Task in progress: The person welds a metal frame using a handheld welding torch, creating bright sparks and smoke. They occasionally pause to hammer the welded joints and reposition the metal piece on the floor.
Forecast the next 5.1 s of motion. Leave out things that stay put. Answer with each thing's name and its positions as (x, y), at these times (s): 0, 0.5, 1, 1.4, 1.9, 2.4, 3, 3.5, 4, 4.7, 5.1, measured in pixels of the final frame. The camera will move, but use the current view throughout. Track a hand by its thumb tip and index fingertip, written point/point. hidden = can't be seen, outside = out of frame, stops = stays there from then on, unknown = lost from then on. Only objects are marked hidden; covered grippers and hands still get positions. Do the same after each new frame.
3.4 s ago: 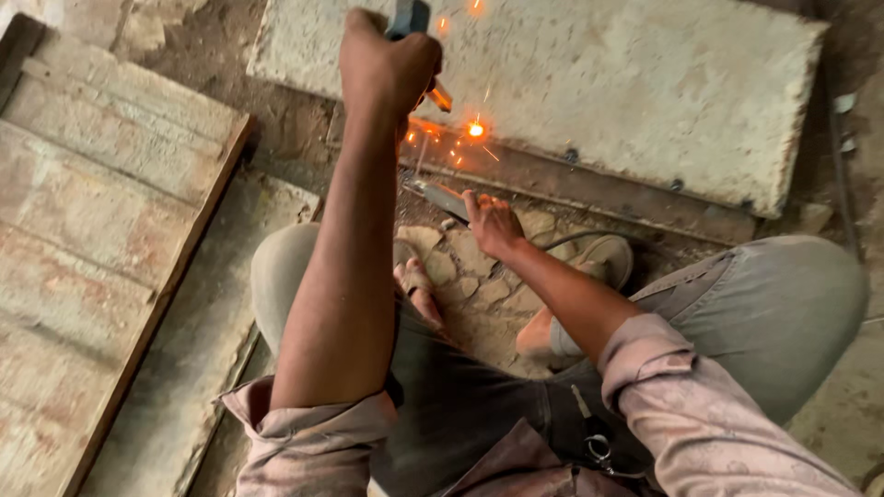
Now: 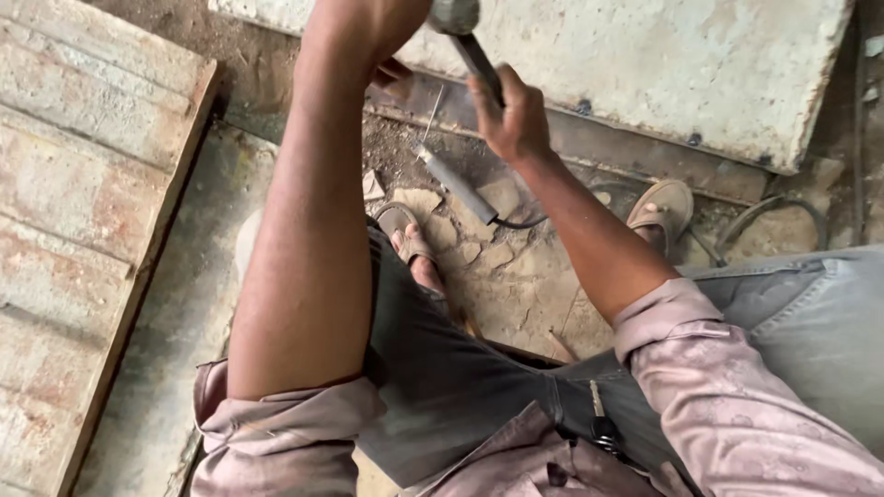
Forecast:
grey welding electrode holder with cable: (459, 186) (447, 172) (486, 150) (520, 133) (514, 139) (513, 135) (511, 132) (515, 134) (512, 136) (487, 148) (490, 148)
steel-headed hammer: (467, 41) (394, 47) (403, 25) (412, 5) outside outside outside outside outside outside outside
right hand: (472, 85)/(483, 96) (450, 201)/(472, 168) (495, 169)/(522, 137) (495, 168)/(546, 149) (489, 170)/(538, 149) (490, 169)/(537, 145) (489, 168)/(535, 146) (492, 167)/(536, 147) (491, 171)/(534, 152) (484, 190)/(531, 138) (485, 188)/(527, 145)

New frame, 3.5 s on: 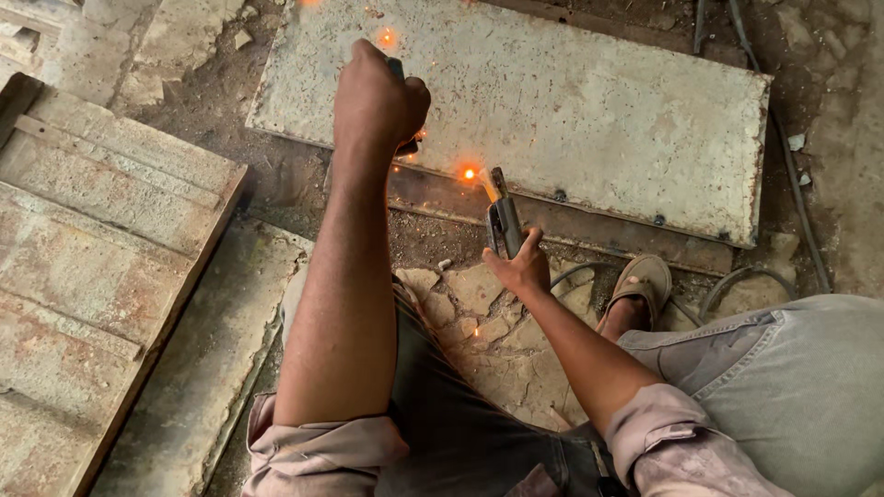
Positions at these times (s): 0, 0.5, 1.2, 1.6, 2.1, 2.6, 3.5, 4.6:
grey welding electrode holder with cable: (504, 221) (501, 223) (480, 233) (482, 233) (483, 230) (483, 227) (482, 228) (460, 283)
steel-headed hammer: (402, 91) (405, 96) (408, 100) (408, 101) (409, 101) (407, 104) (407, 107) (463, 208)
left hand: (406, 82)/(374, 63) (413, 91)/(384, 74) (415, 98)/(385, 79) (416, 104)/(384, 79) (416, 103)/(386, 81) (414, 104)/(384, 82) (411, 104)/(384, 89) (486, 172)/(468, 166)
right hand: (485, 250)/(525, 232) (485, 253)/(523, 236) (479, 272)/(519, 224) (480, 270)/(516, 230) (481, 268)/(519, 227) (481, 269)/(518, 227) (480, 273)/(517, 231) (457, 256)/(487, 227)

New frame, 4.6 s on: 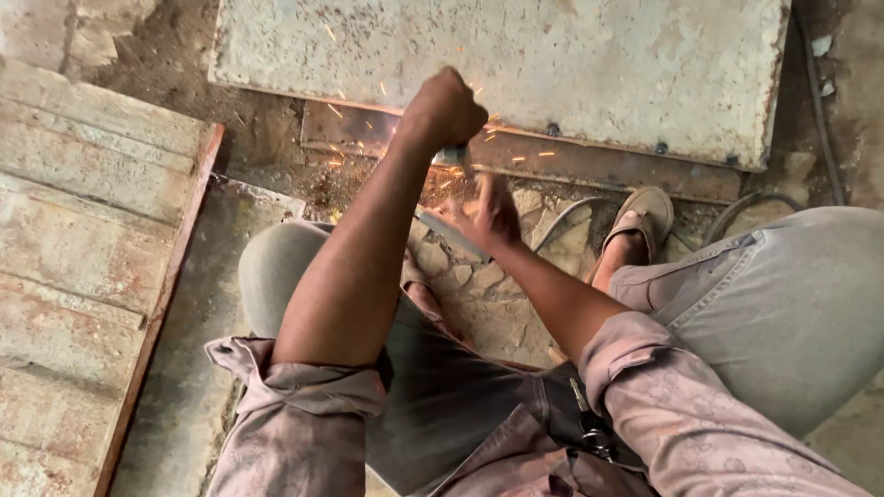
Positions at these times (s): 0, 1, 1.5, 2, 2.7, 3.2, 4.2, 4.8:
grey welding electrode holder with cable: (453, 232) (436, 218) (439, 225) (428, 232) (436, 240) stops
steel-headed hammer: (452, 152) (500, 114) (499, 86) (527, 36) (454, 126) (477, 125) (474, 129) (463, 158)
left hand: (473, 110)/(453, 105) (444, 213)/(418, 234) (449, 220)/(421, 240) (457, 223)/(429, 242) (460, 202)/(436, 213) (459, 182)/(455, 191) (502, 136)/(518, 154) (490, 143)/(513, 157)
right hand: (449, 204)/(479, 171) (497, 147)/(511, 165) (502, 133)/(510, 139) (519, 88)/(523, 95) (463, 151)/(485, 150) (483, 131)/(502, 167) (494, 198)/(495, 174) (402, 419)/(390, 402)

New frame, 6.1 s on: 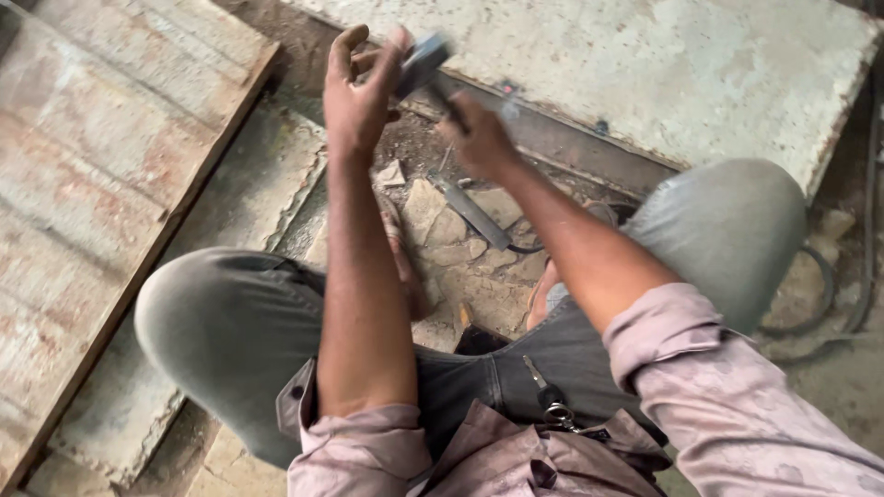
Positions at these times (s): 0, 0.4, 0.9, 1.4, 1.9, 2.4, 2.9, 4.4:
grey welding electrode holder with cable: (475, 215) (475, 215) (463, 199) (486, 180) (844, 150) outside outside (807, 209)
steel-headed hammer: (430, 76) (394, 111) (432, 114) (475, 53) (656, 32) (797, 106) (832, 93) (783, 135)
left hand: (388, 55)/(363, 44) (403, 123)/(380, 93) (434, 128)/(425, 108) (465, 67)/(462, 41) (649, 24)/(636, 14) (775, 127)/(782, 88) (809, 110)/(813, 82) (770, 130)/(776, 117)
right hand: (441, 118)/(442, 110) (433, 166)/(456, 125) (485, 224)/(485, 201) (503, 212)/(508, 164) (809, 198)/(850, 170) (831, 280)/outside (871, 300)/outside (726, 215)/(766, 228)

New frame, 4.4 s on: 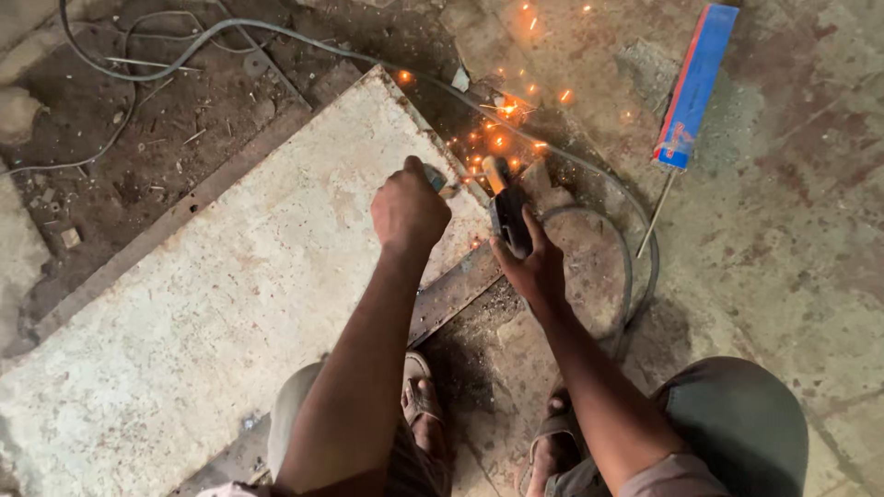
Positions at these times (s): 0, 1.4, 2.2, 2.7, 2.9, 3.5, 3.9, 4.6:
steel-headed hammer: (437, 181) (437, 164) stops
left hand: (425, 192)/(418, 178) (435, 184)/(429, 166) (434, 182)/(424, 168) (433, 180)/(432, 169) (436, 176)/(427, 166) (436, 177)/(428, 168) (433, 179)/(426, 167) (439, 169)/(424, 164)

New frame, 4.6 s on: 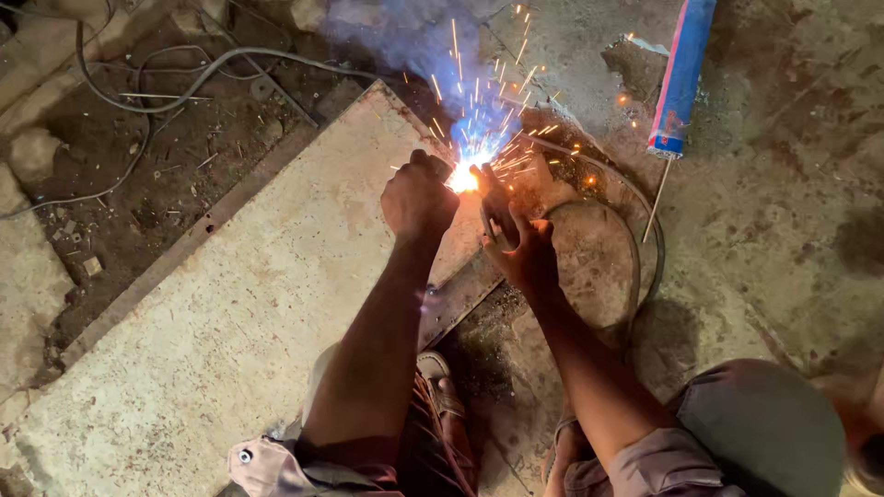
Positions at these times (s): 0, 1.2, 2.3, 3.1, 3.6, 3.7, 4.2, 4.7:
grey welding electrode holder with cable: (497, 213) (497, 212) (500, 212) (503, 215) (504, 221) (505, 220) (513, 203) (614, 17)
left hand: (443, 174)/(428, 170) (439, 182)/(433, 173) (444, 182)/(433, 175) (438, 187)/(430, 176) (452, 189)/(434, 184) (455, 182)/(439, 180) (452, 194)/(438, 179) (456, 180)/(436, 172)
right hand: (484, 244)/(517, 203) (484, 243)/(515, 203) (485, 237)/(517, 203) (486, 236)/(522, 212) (488, 236)/(513, 212) (487, 238)/(513, 214) (497, 220)/(526, 198) (619, 59)/outside

